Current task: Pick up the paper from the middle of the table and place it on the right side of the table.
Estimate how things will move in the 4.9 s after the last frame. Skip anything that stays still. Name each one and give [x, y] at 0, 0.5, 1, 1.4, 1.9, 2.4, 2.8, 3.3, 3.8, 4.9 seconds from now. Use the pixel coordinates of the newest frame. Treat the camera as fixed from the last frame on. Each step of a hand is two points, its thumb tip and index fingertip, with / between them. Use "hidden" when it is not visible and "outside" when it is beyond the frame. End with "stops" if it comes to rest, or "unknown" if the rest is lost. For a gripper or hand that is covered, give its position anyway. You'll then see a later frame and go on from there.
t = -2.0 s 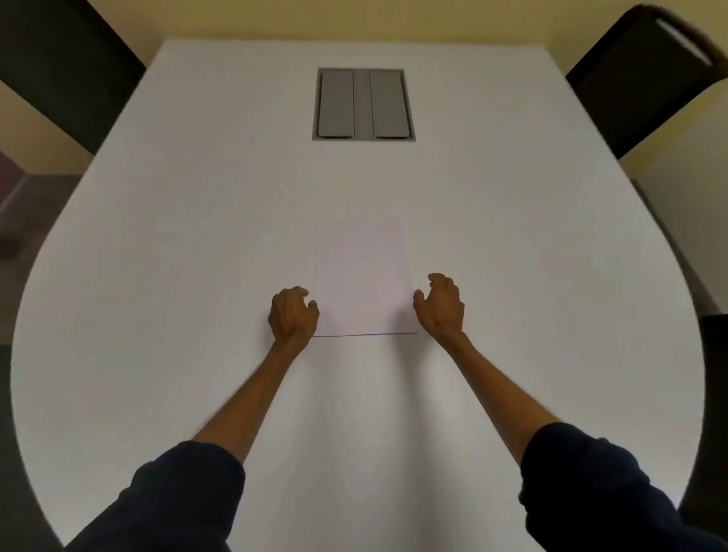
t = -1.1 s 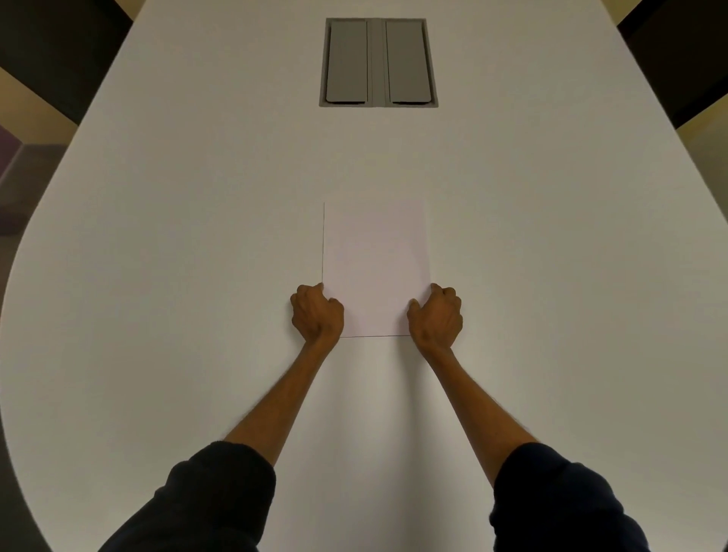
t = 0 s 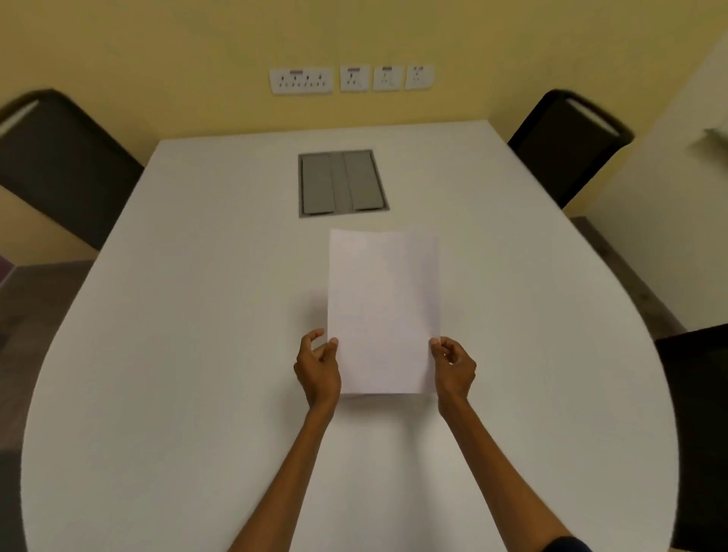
white paper sheet: [384, 311] [492, 282] outside outside outside [721, 268] [666, 304] [617, 356] [588, 377] [570, 385]
left hand: [334, 341]/[325, 334] [413, 312]/[407, 307] [704, 420]/[680, 414] outside outside [712, 322]/[697, 325] [694, 366]/[674, 371] [633, 412]/[646, 423] [598, 430]/[617, 442] [611, 420]/[569, 411]
right hand: [434, 341]/[435, 343] [559, 339]/[557, 340] outside outside outside outside [697, 297]/[686, 297] [645, 339]/[653, 338] [612, 355]/[627, 349] [604, 382]/[571, 353]

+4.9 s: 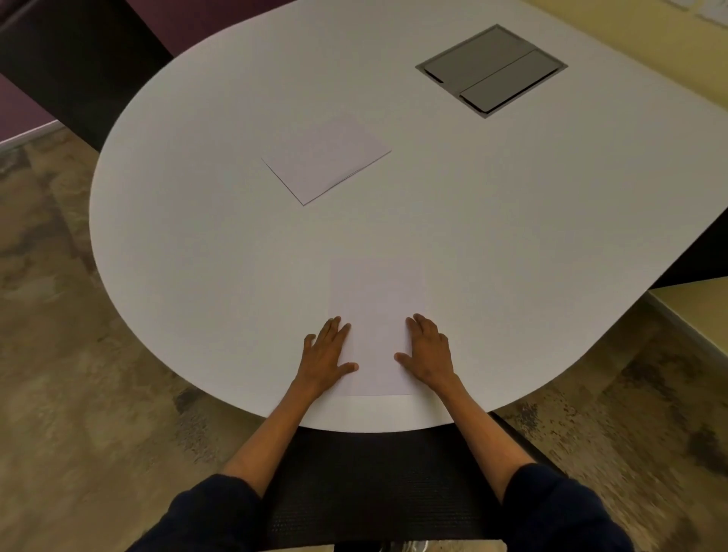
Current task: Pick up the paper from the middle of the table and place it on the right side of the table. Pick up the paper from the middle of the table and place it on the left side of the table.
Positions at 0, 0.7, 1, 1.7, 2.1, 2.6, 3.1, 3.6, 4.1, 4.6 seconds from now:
left hand: [356, 362]/[344, 322] [304, 334]/[263, 291] [115, 390]/[46, 332] outside outside outside [70, 34]/[83, 17] [213, 81]/[227, 75] [261, 112]/[265, 114] [290, 148]/[292, 139]
right hand: [397, 353]/[412, 318] [385, 312]/[400, 275] [317, 320]/[331, 269] outside outside outside [133, 53]/[165, 57] [250, 118]/[272, 129] [296, 162]/[317, 171] [311, 178]/[332, 190]

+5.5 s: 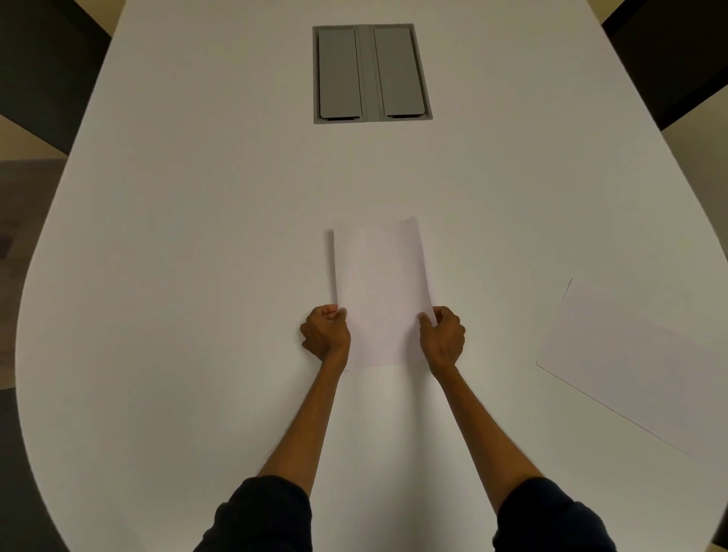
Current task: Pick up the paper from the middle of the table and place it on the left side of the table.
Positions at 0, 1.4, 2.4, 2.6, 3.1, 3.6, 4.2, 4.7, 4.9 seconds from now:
white paper sheet: [382, 294] outside outside outside outside outside outside outside outside
left hand: [345, 310]/[339, 309] [660, 370]/[638, 363] outside outside outside outside outside outside outside
right hand: [425, 314]/[430, 314] outside outside outside outside outside outside outside outside

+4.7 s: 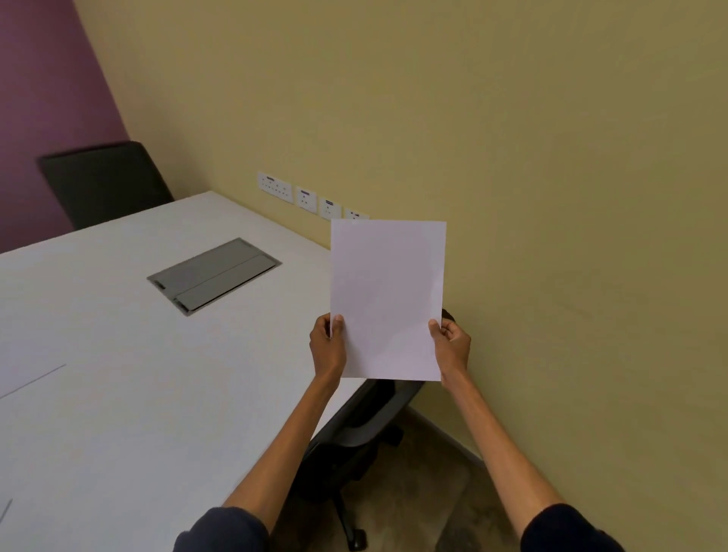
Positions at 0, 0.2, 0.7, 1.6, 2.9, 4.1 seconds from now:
white paper sheet: [387, 300] [365, 282] [296, 282] [285, 330] [283, 341] [283, 337]
left hand: [338, 316]/[341, 324] [320, 307]/[322, 313] [261, 317]/[263, 323] [260, 371]/[258, 379] [297, 389]/[258, 369] [296, 384]/[260, 363]
right hand: [431, 324]/[428, 327] [405, 301]/[407, 313] [333, 296]/[337, 306] [316, 342]/[316, 342] [313, 370]/[295, 340] [313, 365]/[298, 334]

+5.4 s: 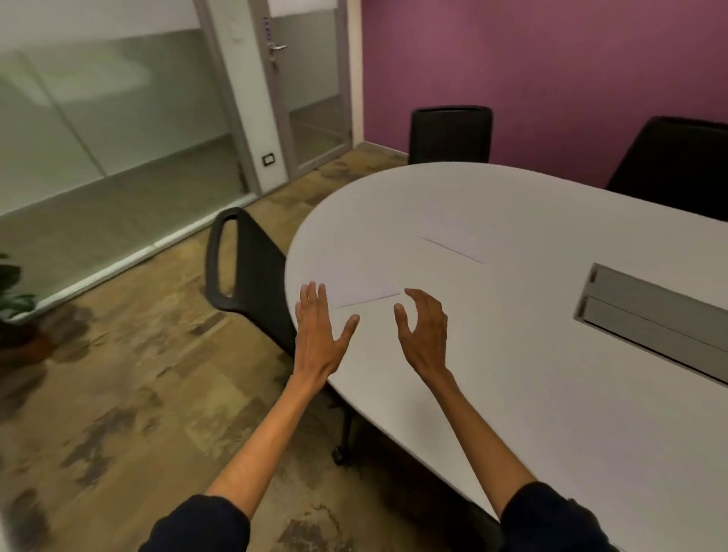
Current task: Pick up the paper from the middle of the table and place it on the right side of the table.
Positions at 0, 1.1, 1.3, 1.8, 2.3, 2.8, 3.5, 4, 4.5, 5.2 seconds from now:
left hand: [355, 316]/[318, 283] [88, 203]/[53, 188] [94, 180]/[64, 167] [122, 149]/[106, 136] [180, 129]/[175, 122] [253, 101]/[252, 98] [349, 94]/[356, 91] [399, 114]/[411, 116] [432, 151]/[444, 154] [451, 209]/[455, 210]
right hand: [400, 308]/[407, 293] [129, 192]/[138, 187] [133, 173]/[139, 167] [160, 143]/[170, 141] [216, 129]/[229, 126] [283, 104]/[295, 105] [358, 109]/[369, 114] [397, 136]/[405, 145] [414, 168]/[420, 177] [436, 222]/[433, 237]

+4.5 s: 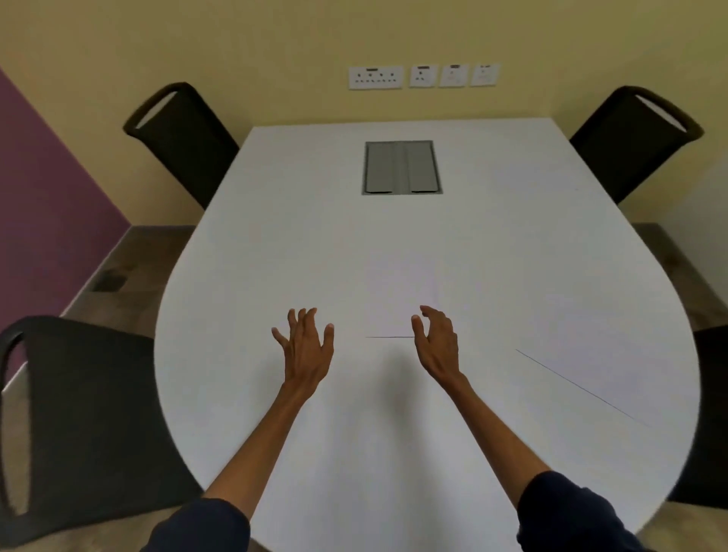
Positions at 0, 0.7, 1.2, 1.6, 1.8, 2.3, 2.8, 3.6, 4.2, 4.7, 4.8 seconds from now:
white paper sheet: [403, 295] [403, 295] [400, 292] [401, 290] [403, 288] [405, 280] [390, 247] [248, 283] outside outside outside
left hand: [327, 326]/[312, 312] [365, 308]/[356, 309] [378, 308]/[365, 300] [378, 307]/[368, 301] [379, 302]/[370, 304] [373, 293]/[371, 298] [352, 268]/[352, 276] [204, 331]/[209, 351] outside outside outside
right hand: [418, 318]/[422, 309] [419, 306]/[443, 302] [414, 314]/[438, 305] [423, 316]/[439, 298] [431, 310]/[441, 300] [443, 297]/[444, 301] [433, 271]/[430, 279] [317, 296]/[316, 309] [77, 425]/[72, 438] outside outside

